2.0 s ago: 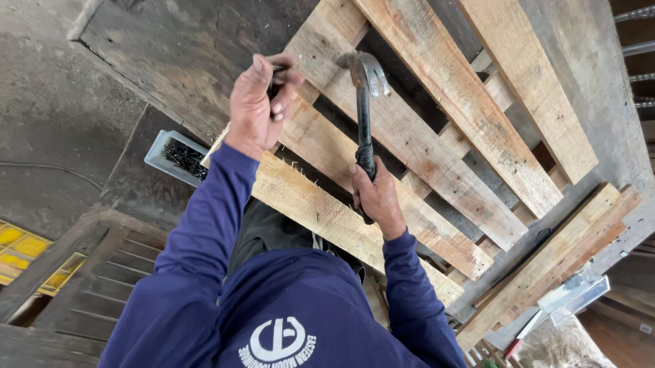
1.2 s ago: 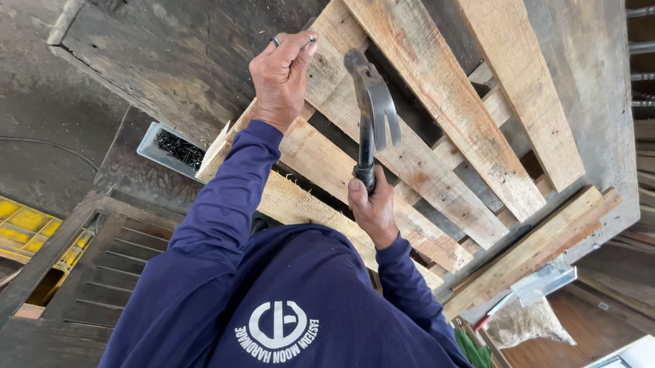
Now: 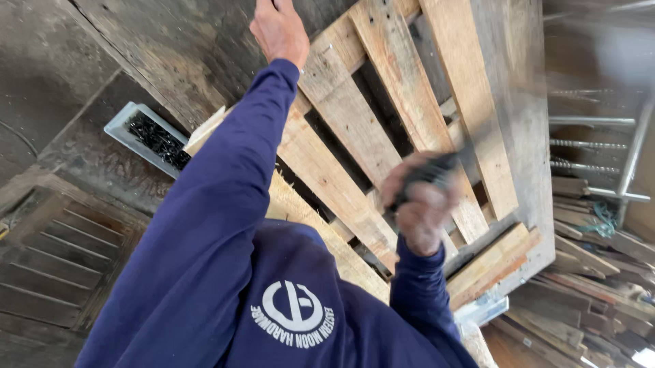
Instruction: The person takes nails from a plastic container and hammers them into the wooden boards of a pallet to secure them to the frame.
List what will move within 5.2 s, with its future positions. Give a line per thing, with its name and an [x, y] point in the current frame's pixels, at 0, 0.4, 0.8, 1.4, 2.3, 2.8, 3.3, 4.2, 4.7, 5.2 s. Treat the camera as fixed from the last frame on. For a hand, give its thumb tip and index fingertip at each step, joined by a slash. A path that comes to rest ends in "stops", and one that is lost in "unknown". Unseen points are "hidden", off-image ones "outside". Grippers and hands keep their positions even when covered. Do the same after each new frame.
claw hammer with black grip: [476, 141] [402, 103] [345, 122] [369, 117] [409, 88] [417, 86] [427, 69] [411, 99] [400, 89] [401, 109]
right hand: [417, 182]/[405, 164] [393, 163]/[386, 154] [350, 161]/[352, 168] [352, 174]/[348, 171] [394, 123]/[385, 132] [403, 124]/[393, 130] [409, 115]/[400, 125] [394, 133]/[386, 141] [390, 127]/[385, 133] [388, 143]/[384, 148]

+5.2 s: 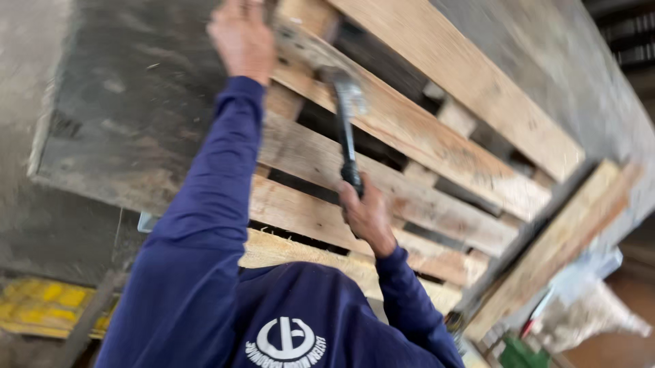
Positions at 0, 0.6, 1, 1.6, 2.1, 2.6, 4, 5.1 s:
claw hammer with black grip: [345, 135] [586, 221] [579, 234] [509, 202] [331, 111] [326, 121] [314, 117] [360, 109]
small bunch of nails: outside outside outside outside [205, 11] [248, 48] [186, 32] outside
left hand: outside outside outside outside outside [262, 41]/[258, 32] [196, 23]/[201, 30] outside
right hand: [341, 179]/[344, 180] [427, 194]/[405, 159] [446, 211]/[432, 162] [386, 168]/[375, 146] [332, 158]/[336, 157] [327, 168]/[333, 171] [327, 155]/[333, 158] [358, 154]/[360, 157]

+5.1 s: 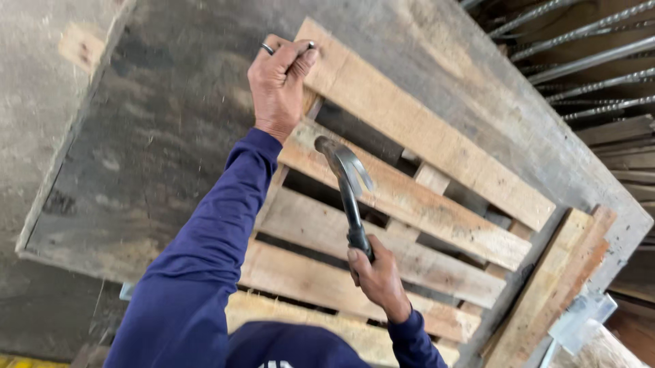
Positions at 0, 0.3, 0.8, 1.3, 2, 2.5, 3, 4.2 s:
claw hammer with black grip: [350, 204] [368, 136] [361, 118] [437, 95] [377, 117] [345, 104] [342, 103] [364, 136]
small bunch of nails: [306, 49] [307, 33] [312, 37] [287, 37] [252, 37] [248, 42] hidden [315, 69]
left hand: [307, 48]/[305, 40] [313, 35]/[312, 25] [313, 41]/[316, 26] [293, 44]/[292, 24] [257, 32]/[263, 40] [247, 37]/[253, 39] [240, 28]/[255, 36] [314, 42]/[309, 53]
right hand: [351, 245]/[352, 246] [366, 182]/[368, 188] [361, 157]/[363, 164] [395, 162]/[394, 149] [353, 132]/[344, 144] [348, 147]/[352, 156] [345, 139]/[350, 137] [358, 179]/[357, 186]

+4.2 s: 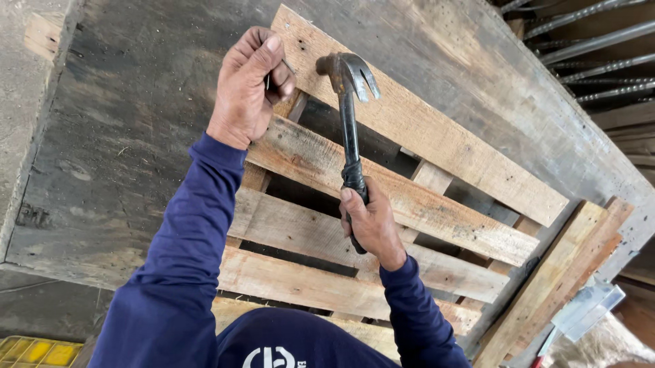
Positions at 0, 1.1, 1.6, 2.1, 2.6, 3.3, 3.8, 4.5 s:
claw hammer with black grip: [349, 138] [348, 134] [380, 120] [393, 120] [361, 150] [449, 210] [452, 192] outside
small bunch of nails: [278, 70] [299, 62] [223, 48] hidden hidden [442, 129] [437, 127] [406, 78]
left hand: [273, 38]/[270, 51] [303, 65]/[307, 53] [225, 33]/[232, 31] [224, 28]/[224, 16] [223, 32]/[220, 38] [447, 135]/[448, 132] [439, 131]/[445, 123] [417, 75]/[419, 69]
right hand: [344, 190]/[346, 193] [350, 184]/[349, 185] [371, 179]/[372, 164] [378, 186]/[368, 184] [357, 206]/[358, 208] [436, 239]/[428, 242] [442, 238]/[433, 238] [598, 330]/[574, 294]

